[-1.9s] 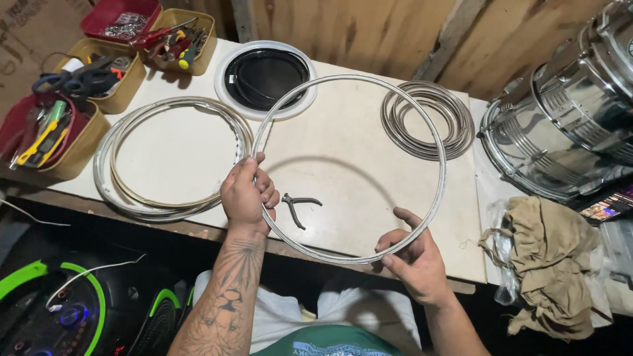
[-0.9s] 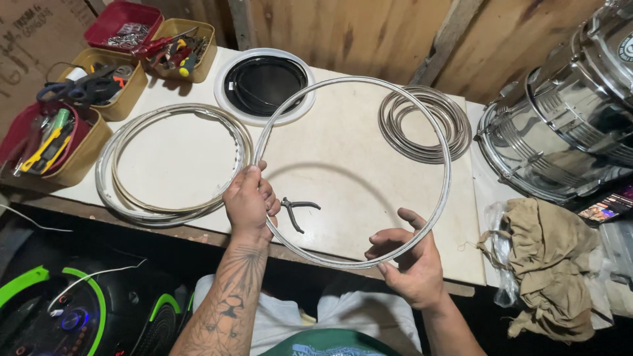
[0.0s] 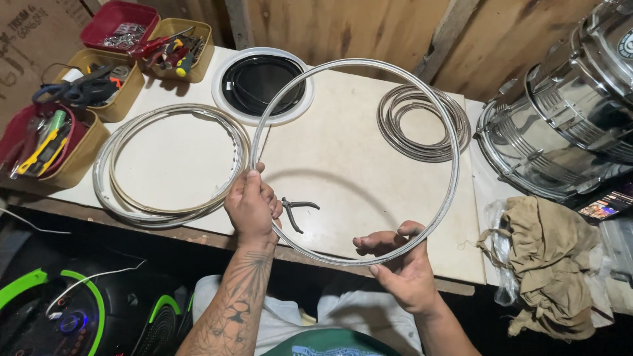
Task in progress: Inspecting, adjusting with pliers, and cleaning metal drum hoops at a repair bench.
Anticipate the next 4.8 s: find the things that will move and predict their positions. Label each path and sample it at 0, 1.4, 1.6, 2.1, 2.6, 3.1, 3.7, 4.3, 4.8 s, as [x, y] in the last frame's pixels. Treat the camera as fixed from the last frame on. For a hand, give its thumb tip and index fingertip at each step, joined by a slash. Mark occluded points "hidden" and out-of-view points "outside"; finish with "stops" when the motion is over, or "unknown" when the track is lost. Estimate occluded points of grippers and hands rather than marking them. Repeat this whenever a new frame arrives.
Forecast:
silver aluminium drum hoop: [355, 162] [345, 180] [343, 185] [358, 199] [342, 204] [374, 200] [393, 186] [363, 162] [382, 169]
thin steel wire ring: hidden hidden hidden [358, 192] [341, 203] [372, 199] [363, 169] [332, 157] [356, 160]
left hand: [253, 172]/[265, 166] [259, 177]/[269, 176] [258, 187]/[269, 185] [275, 181]/[287, 184] [272, 194]/[282, 193] [338, 234]/[329, 224] [364, 208]/[362, 210] [350, 146]/[358, 140] [345, 226]/[348, 215]
right hand: [373, 267]/[397, 234] [409, 228]/[407, 204] [407, 227]/[406, 209] [439, 206]/[427, 199] [416, 228]/[395, 221] [426, 233]/[418, 219] [411, 214]/[431, 180] [338, 241]/[338, 230] [398, 181]/[391, 170]

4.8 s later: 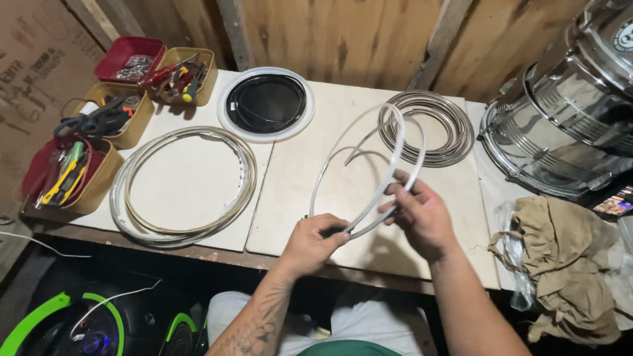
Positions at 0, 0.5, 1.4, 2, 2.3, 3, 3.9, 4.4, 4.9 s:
silver aluminium drum hoop: [381, 178] [348, 157] [398, 155] [353, 158] [391, 149] [384, 196] stops
thin steel wire ring: [356, 170] [326, 160] [318, 160] [355, 157] [331, 164] [349, 180] [351, 201] [338, 198] [333, 198]
left hand: [349, 236]/[352, 224] [358, 188]/[356, 181] [318, 163]/[318, 158] [357, 177]/[359, 168] [334, 169]/[336, 161] [348, 216]/[351, 205] [361, 253]/[361, 259] [356, 261]/[358, 265] [356, 261]/[359, 266]
right hand: [398, 188]/[391, 178] [352, 229]/[352, 218] [413, 198]/[414, 183] [371, 233]/[369, 205] [409, 217]/[420, 195] [395, 250]/[392, 258] [387, 233]/[385, 242] [379, 243]/[376, 249] [380, 244]/[374, 246]

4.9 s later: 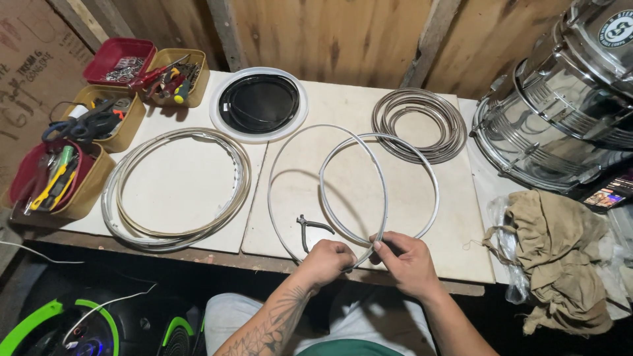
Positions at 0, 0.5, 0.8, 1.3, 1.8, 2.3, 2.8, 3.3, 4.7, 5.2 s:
thin steel wire ring: [327, 199] [336, 203] [326, 198] [293, 202] [276, 193] [281, 179] [236, 169] [166, 167] [125, 174] [197, 163]
translucent plastic strip ring: hidden hidden hidden hidden [279, 195] [293, 183] [328, 168] [404, 174] [265, 82] [274, 115]
left hand: [352, 261]/[355, 265] [345, 264]/[347, 269] [349, 228]/[344, 224] [314, 230]/[305, 219] [273, 219]/[268, 214] [215, 207]/[212, 200] [168, 209]/[163, 198] [60, 239]/[41, 237] [48, 263]/[35, 254] [133, 226]/[121, 221]
right hand: [375, 243]/[370, 245] [374, 243]/[363, 247] [351, 239]/[349, 251] [315, 240]/[308, 242] [291, 225]/[287, 238] [309, 197]/[305, 206] [373, 187]/[367, 189] [466, 199]/[457, 203] [320, 112]/[315, 117] [441, 186]/[435, 187]

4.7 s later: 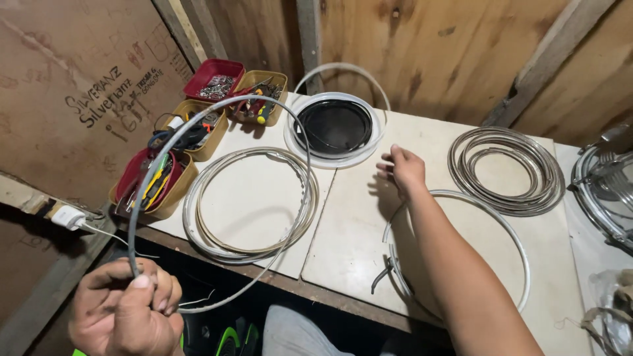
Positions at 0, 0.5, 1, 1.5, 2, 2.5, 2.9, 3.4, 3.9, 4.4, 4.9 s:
silver aluminium drum hoop: [457, 257] [457, 257] [457, 257] [457, 257] [457, 257] [461, 264] [461, 265] [459, 267] [457, 265] [468, 267] [467, 273]
thin steel wire ring: [220, 203] [286, 202] [497, 281] [466, 267] [463, 260] hidden hidden hidden hidden hidden hidden
translucent plastic strip ring: [341, 111] [345, 143] stops
small dark pliers: [390, 275] [390, 275] [390, 275] [390, 275] [390, 275] [395, 276] [366, 267] [340, 249] stops
left hand: [148, 282]/[140, 273] [222, 259]/[214, 253] outside [436, 343]/[457, 343] [439, 329]/[448, 326] [397, 290]/[385, 286] [344, 268]/[344, 266] [379, 253]/[371, 250] [374, 232]/[373, 237] [388, 244]/[379, 234] [385, 244]/[383, 238]
right hand: [395, 146]/[388, 151] [528, 248]/[520, 246] [606, 285]/[553, 268] [522, 296]/[517, 293] [519, 288]/[517, 291] [509, 283]/[523, 276] [513, 281]/[525, 277] [515, 269]/[527, 268] [515, 269]/[520, 268] [525, 263]/[528, 266] [528, 264]/[526, 267]

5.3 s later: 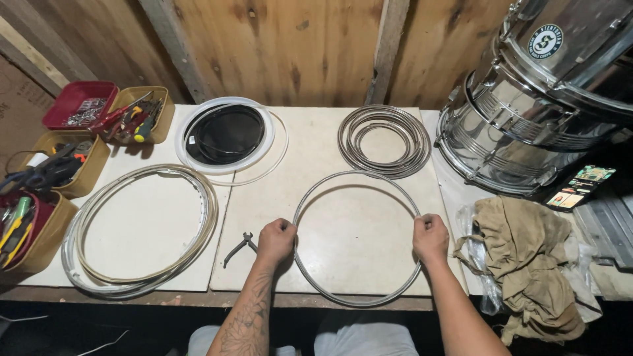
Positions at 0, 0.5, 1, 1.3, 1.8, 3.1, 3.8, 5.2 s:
silver aluminium drum hoop: [358, 238] [357, 248] [357, 253] [354, 270] [347, 268] [365, 195] [374, 161] [350, 142]
left hand: [293, 228]/[293, 229] [302, 218]/[301, 224] [301, 221]/[302, 227] [307, 215]/[306, 224] [306, 210]/[303, 222] [304, 228]/[296, 203] [330, 225]/[324, 223] [324, 223]/[319, 220]
right hand: [419, 216]/[421, 219] [419, 219]/[420, 222] [418, 219]/[419, 221] [408, 223]/[410, 225] [396, 214]/[401, 215] [447, 181]/[437, 187] [455, 180]/[443, 185] [386, 218]/[400, 196]

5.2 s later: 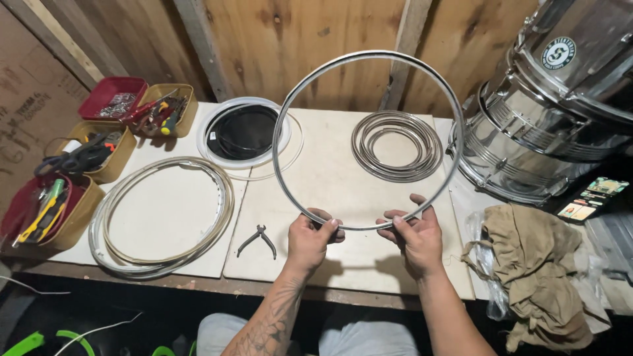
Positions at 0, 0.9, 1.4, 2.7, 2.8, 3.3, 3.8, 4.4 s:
silver aluminium drum hoop: [368, 140] [353, 220] [325, 230] [337, 217] [343, 210] [334, 169] [339, 214] [318, 204]
beige cloth rag: [534, 274] [534, 274] [535, 269] [353, 246] [349, 250] [345, 216] [370, 204] [350, 196]
left hand: [336, 221]/[332, 218] [276, 219]/[285, 221] [263, 220]/[270, 228] [285, 229]/[293, 234] [295, 227]/[301, 234] [260, 237]/[277, 237] [321, 225]/[311, 228] [237, 221]/[241, 220]
right hand: [397, 219]/[412, 199] [429, 215]/[424, 207] [501, 246]/[526, 230] [382, 207]/[406, 189] [381, 215]/[402, 200] [386, 194]/[395, 184] [372, 249]/[379, 187] [377, 181]/[408, 157]

